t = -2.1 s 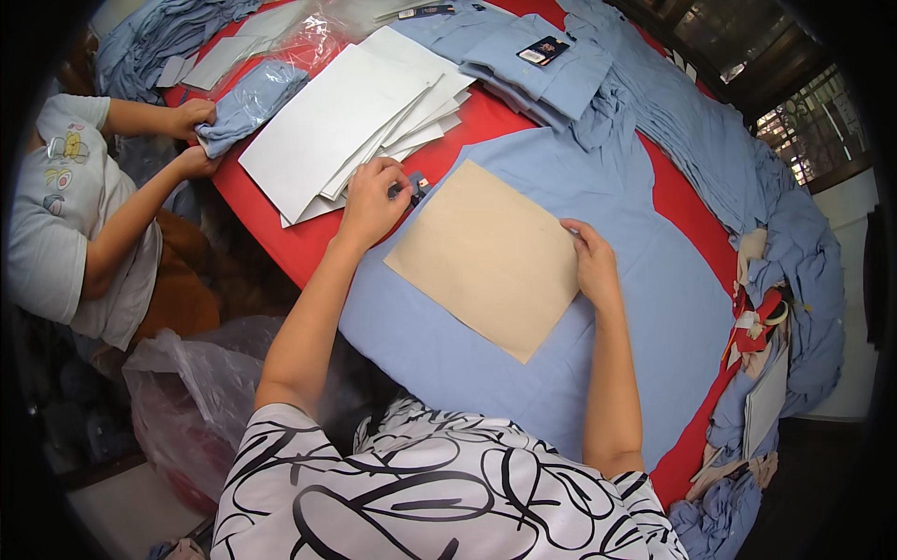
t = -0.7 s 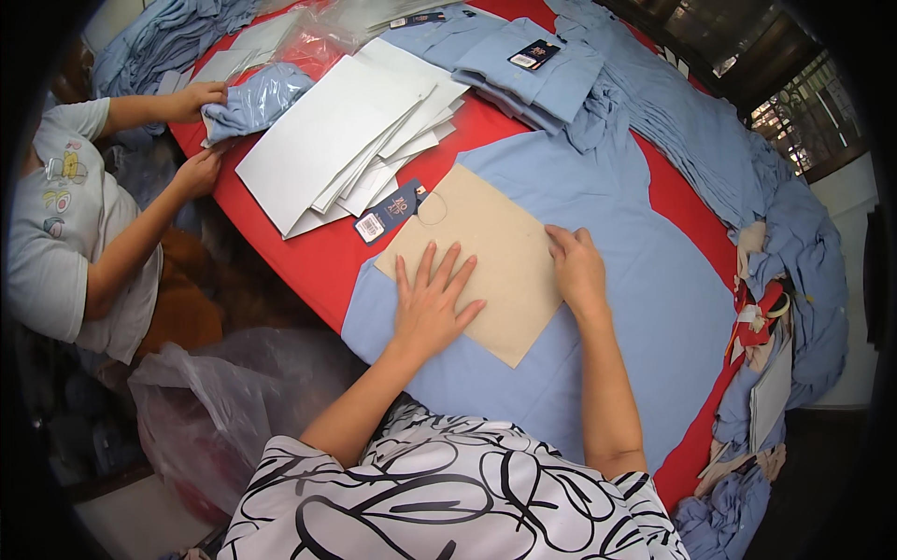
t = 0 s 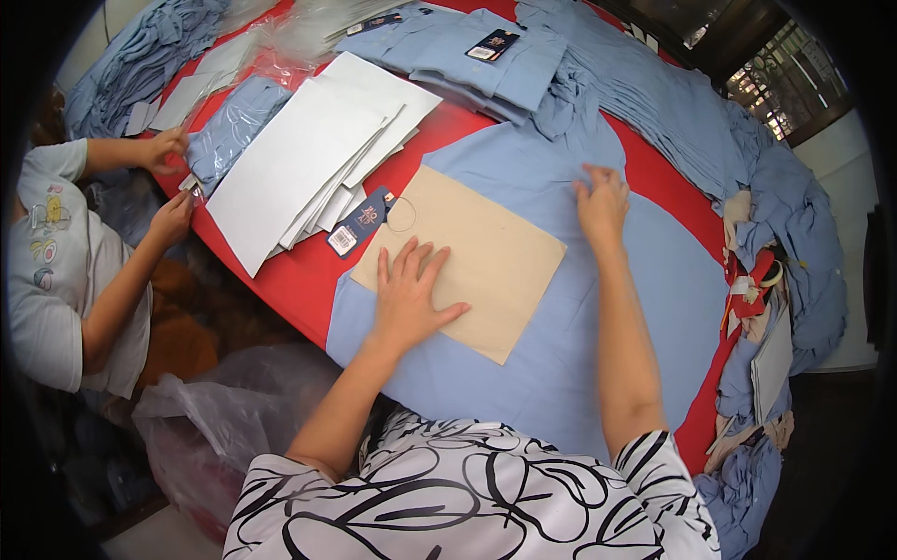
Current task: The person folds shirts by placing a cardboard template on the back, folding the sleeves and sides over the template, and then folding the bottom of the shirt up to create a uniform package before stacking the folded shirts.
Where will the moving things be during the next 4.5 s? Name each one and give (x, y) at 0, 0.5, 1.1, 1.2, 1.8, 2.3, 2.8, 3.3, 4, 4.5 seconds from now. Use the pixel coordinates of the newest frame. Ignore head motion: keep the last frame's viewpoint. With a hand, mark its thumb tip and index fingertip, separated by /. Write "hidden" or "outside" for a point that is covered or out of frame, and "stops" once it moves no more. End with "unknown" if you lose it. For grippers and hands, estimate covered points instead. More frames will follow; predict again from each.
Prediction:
light blue long-sleeved shirt with hang tag: (547, 294) (544, 291) (500, 303) (509, 316) (521, 335) (543, 359) (540, 354) (536, 351) (515, 348) (520, 345)
left hand: (463, 306)/(447, 251) (460, 310)/(450, 252) (438, 281)/(437, 244) (434, 275)/(438, 240) (414, 268)/(435, 233) (406, 258)/(414, 244) (404, 252)/(412, 242) (404, 252)/(412, 242) (423, 290)/(433, 271) (427, 291)/(435, 257)
right hand: (574, 188)/(582, 170) (612, 148)/(611, 143) (542, 202)/(523, 185) (477, 196)/(473, 168) (619, 289)/(604, 262) (701, 438)/(706, 435) (704, 363)/(707, 369) (666, 400)/(690, 396) (556, 436)/(548, 418) (595, 356)/(618, 344)

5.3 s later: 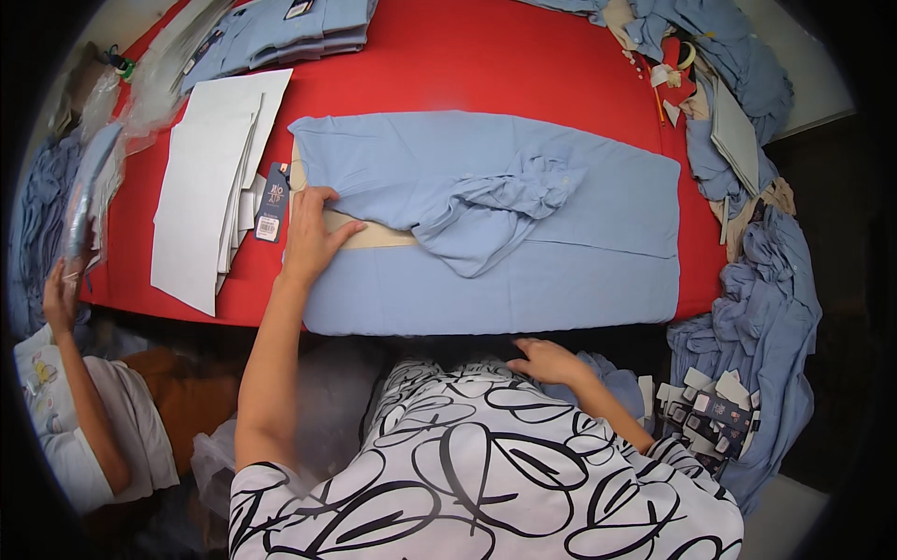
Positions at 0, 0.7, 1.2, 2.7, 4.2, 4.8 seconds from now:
light blue long-sleeved shirt with hang tag: (484, 227) (449, 185) (493, 189) (472, 181) (484, 180) (489, 193)
left hand: (355, 225)/(334, 204) (321, 169)/(319, 186) (329, 194)/(325, 186) (320, 182)/(312, 163) (319, 180)/(325, 170) (320, 178)/(330, 174)
right hand: (505, 359)/(511, 344) (510, 117)/(460, 114) (567, 337)/(584, 309) (502, 63)/(492, 52) (580, 244)/(556, 241) (604, 227)/(599, 212)

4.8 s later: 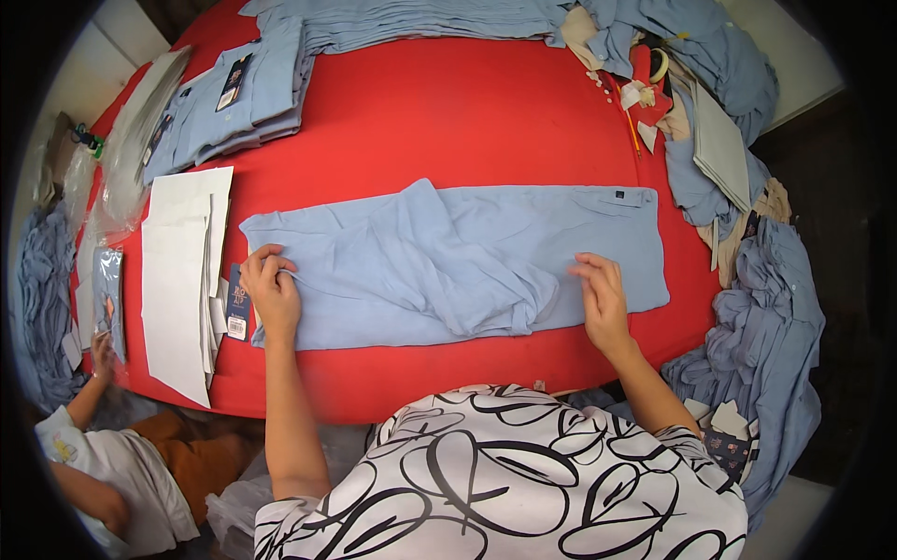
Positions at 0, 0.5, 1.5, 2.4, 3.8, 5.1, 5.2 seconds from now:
light blue long-sleeved shirt with hang tag: (451, 266) (458, 260) (411, 270) (422, 267) (364, 278) (441, 258) (440, 260)
left hand: (280, 275)/(288, 270) (411, 284)/(412, 268) (450, 254)/(428, 197) (522, 237)/(539, 227) (454, 257)/(436, 243) (411, 324)/(391, 333) (415, 334)/(392, 340)
right hand: (575, 293)/(567, 278) (637, 257)/(663, 249) (530, 264)/(535, 238) (573, 274)/(578, 273) (491, 352)/(467, 302) (439, 247)/(445, 201) (436, 251)/(437, 202)

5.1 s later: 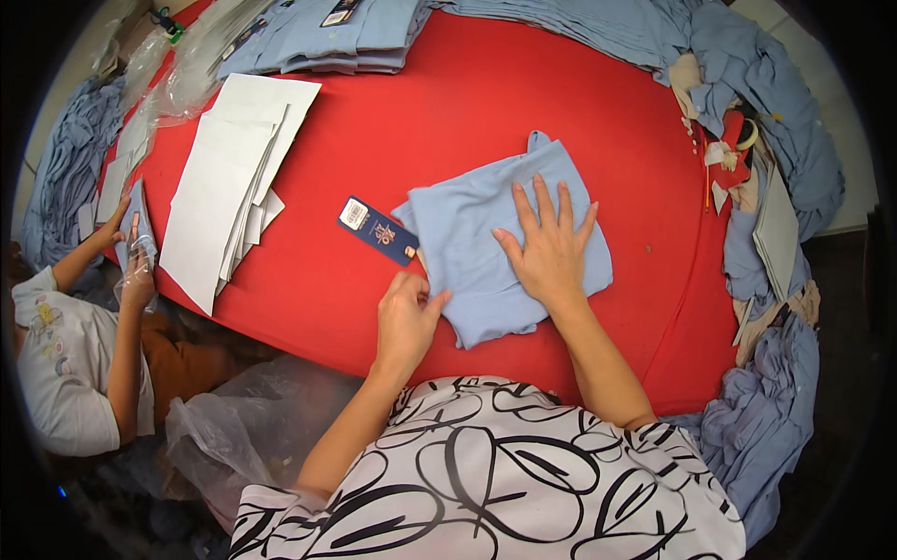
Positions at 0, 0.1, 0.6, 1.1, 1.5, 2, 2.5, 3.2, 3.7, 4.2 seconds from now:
light blue long-sleeved shirt with hang tag: (502, 241) (501, 242) (509, 221) (501, 241) (502, 243) (502, 245) (502, 245) (503, 248) (509, 208) (487, 287)
left hand: (450, 295)/(427, 298) (451, 306)/(426, 305) (413, 251)/(397, 249) (445, 160)/(415, 148) (462, 168)/(435, 156) (436, 181)/(433, 180) (428, 305)/(414, 308) (425, 314)/(403, 304) (417, 257)/(418, 249) (388, 181)/(391, 156)
right hand: (503, 230)/(523, 188) (499, 232)/(516, 186) (467, 318)/(448, 277) (592, 201)/(595, 196) (570, 194)/(574, 207) (588, 228)/(595, 229) (558, 318)/(558, 327) (547, 327)/(569, 330) (551, 298)/(553, 285) (635, 256)/(638, 232)

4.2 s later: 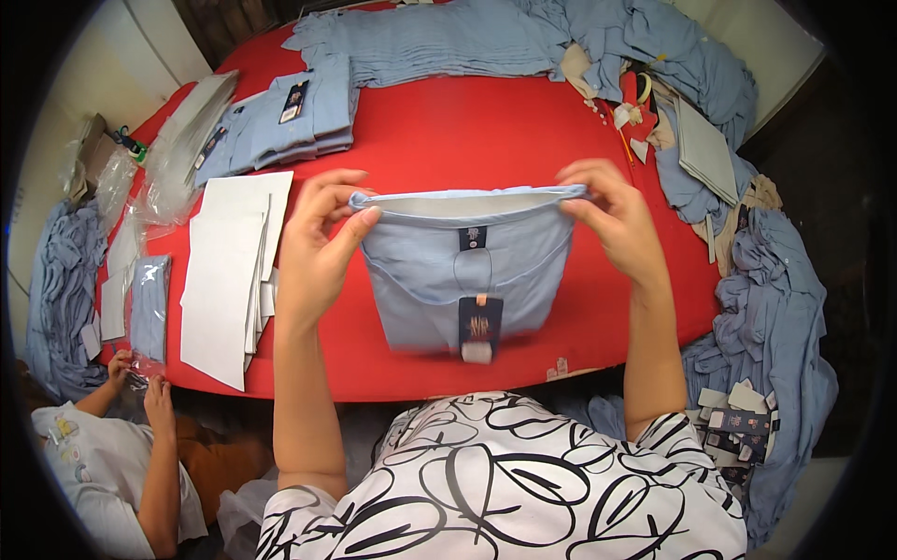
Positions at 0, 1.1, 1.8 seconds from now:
light blue long-sleeved shirt with hang tag: (467, 266) (454, 282) (460, 281)
left hand: (377, 212)/(374, 197) (403, 205)/(398, 207) (399, 205)/(405, 200)
right hand: (565, 208)/(560, 191) (448, 280)/(452, 254) (520, 202)/(533, 204)

